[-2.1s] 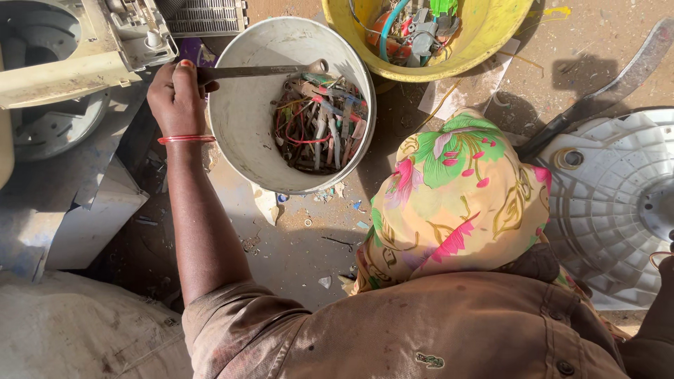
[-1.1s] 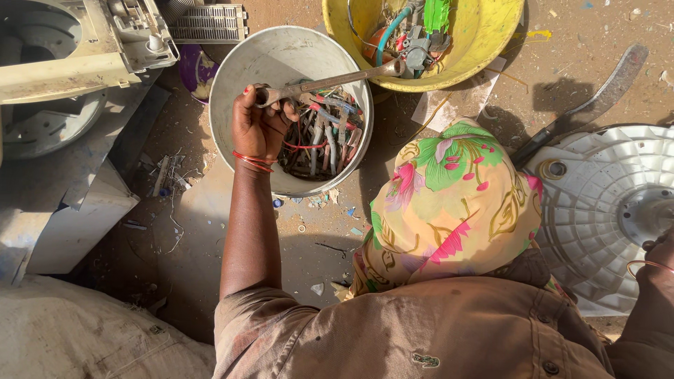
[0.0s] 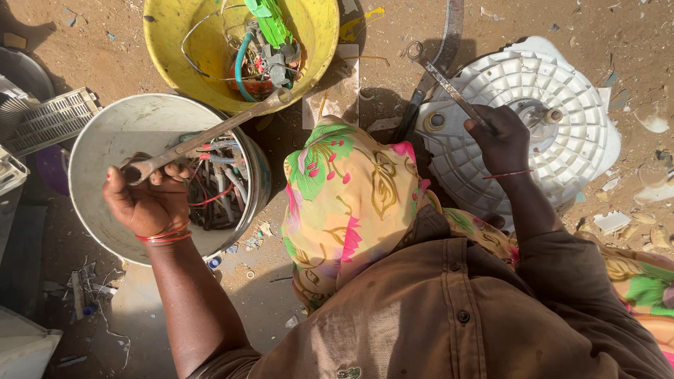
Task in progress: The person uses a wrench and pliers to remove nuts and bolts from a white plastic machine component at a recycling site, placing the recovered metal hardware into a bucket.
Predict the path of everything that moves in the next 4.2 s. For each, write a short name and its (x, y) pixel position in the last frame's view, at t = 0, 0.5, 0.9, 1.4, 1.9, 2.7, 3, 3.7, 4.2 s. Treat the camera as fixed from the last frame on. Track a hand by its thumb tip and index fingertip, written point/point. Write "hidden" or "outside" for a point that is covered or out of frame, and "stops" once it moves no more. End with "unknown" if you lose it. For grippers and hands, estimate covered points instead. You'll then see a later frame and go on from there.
long rusty wrench: (207, 135) (161, 184) hidden hidden hidden hidden hidden hidden hidden
double-ended ring wrench: (459, 99) (447, 91) (450, 90) (497, 58) (477, 75) (484, 75) (487, 81) (483, 86) (493, 83)
left hand: (102, 176)/(136, 176) (122, 166)/(131, 185) (284, 77)/(275, 54) (492, 67)/(488, 60) (465, 82)/(462, 79) (473, 82)/(472, 77) (476, 86)/(476, 79) (478, 96)/(475, 87) (481, 97)/(479, 86)
right hand: (467, 125)/(473, 109) (463, 118)/(452, 124) (470, 122)/(454, 124) (459, 104)/(471, 94) (523, 87)/(533, 78) (520, 90)/(532, 74) (521, 89)/(532, 73) (520, 89)/(531, 74) (518, 93)/(528, 81)

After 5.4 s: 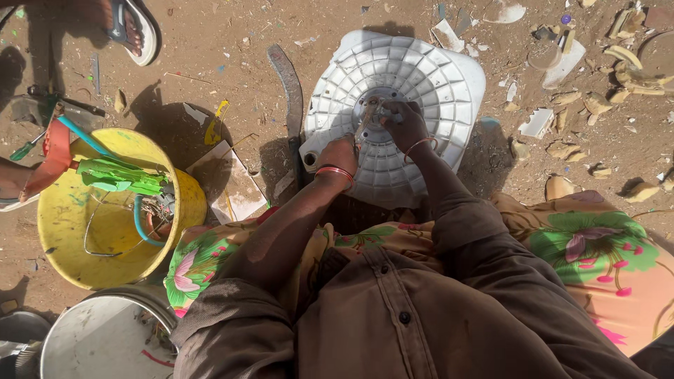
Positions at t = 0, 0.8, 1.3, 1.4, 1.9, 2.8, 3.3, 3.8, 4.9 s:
double-ended ring wrench: (357, 134) (338, 123) (341, 125) (344, 128) (350, 130) (354, 128) (337, 110) (357, 129) (370, 132)
left hand: (355, 145)/(352, 143) (333, 137)/(334, 122) (337, 134)/(339, 128) (338, 134)/(342, 135) (344, 130)/(349, 146) (348, 131)/(354, 146) (333, 113)/(324, 120) (351, 137)/(351, 149) (366, 135)/(363, 146)
right hand: (384, 122)/(387, 105) (381, 121)/(382, 106) (383, 118)/(386, 106) (384, 117)/(387, 106) (384, 117)/(387, 106) (385, 115)/(388, 104) (384, 116)/(387, 105) (387, 112)/(386, 103) (399, 124)/(393, 108)

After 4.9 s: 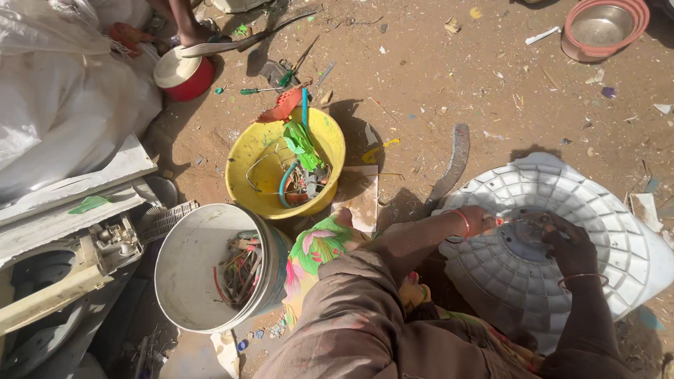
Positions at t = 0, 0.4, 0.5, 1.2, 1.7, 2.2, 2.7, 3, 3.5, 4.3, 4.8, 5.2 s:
double-ended ring wrench: (507, 221) (514, 236) (515, 232) (527, 182) (523, 187) (521, 130) (232, 197) hidden hidden hidden hidden hidden
left hand: (503, 221)/(491, 229) (522, 232)/(514, 254) (523, 229)/(513, 251) (525, 187)/(518, 207) (521, 192)/(512, 212) (510, 136)/(499, 154) (229, 203)/(230, 216) (229, 266)/(228, 272) (232, 263)/(231, 261) (248, 287)/(237, 219) (500, 255)/(512, 214) (548, 231)/(558, 220)
right hand: (546, 229)/(548, 213) (537, 220)/(545, 206) (537, 218)/(545, 204) (541, 216)/(564, 219) (547, 212)/(557, 218) (550, 224)/(556, 226) (559, 233)/(559, 235) (547, 236)/(553, 238) (560, 237)/(578, 253) (557, 245)/(573, 253) (543, 238)/(560, 241) (538, 234)/(548, 229)

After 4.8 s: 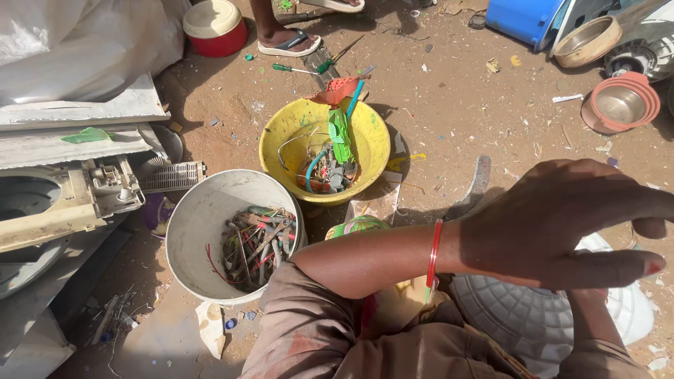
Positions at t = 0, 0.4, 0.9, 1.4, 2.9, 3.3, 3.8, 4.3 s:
left hand: (605, 253)/(615, 217) (568, 247)/(578, 238) (554, 253)/(567, 245) (546, 239)/(556, 236) (523, 230)/(523, 220) (536, 231)/(530, 221) stops
right hand: (555, 253)/(568, 258) (551, 248)/(560, 245) (544, 259)/(559, 251) (536, 251)/(549, 242) (527, 240)/(542, 229) (532, 233)/(542, 227) stops

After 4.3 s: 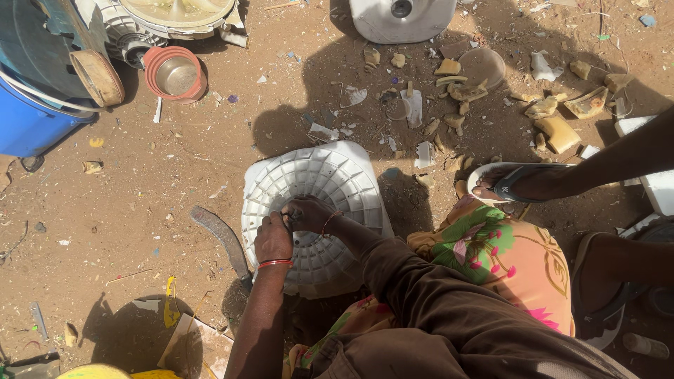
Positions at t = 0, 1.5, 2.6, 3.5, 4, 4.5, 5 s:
left hand: (287, 219)/(276, 219) outside/(597, 373) outside outside outside outside outside
right hand: (287, 225)/(286, 212) (285, 219)/(284, 201) (332, 226)/(332, 215) (334, 239)/(329, 218) (340, 227)/(342, 210) (332, 223)/(338, 208) (329, 221)/(340, 209)

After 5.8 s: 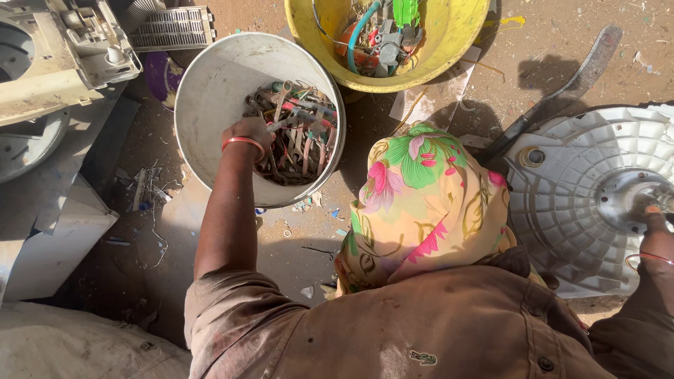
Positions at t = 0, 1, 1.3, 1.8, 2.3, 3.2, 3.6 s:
large metal pliers: hidden outside outside (645, 156) (631, 156) (654, 162) (650, 164)
left hand: (270, 138)/(261, 134) outside outside/(657, 151) (591, 150)/(570, 148) (580, 152)/(560, 151) (611, 205)/(614, 138) (593, 214)/(615, 136)
right hand: (654, 204)/(645, 214) outside outside (634, 180)/(603, 182) (641, 179)/(610, 183) outside/(621, 160) (657, 182)/(589, 175)

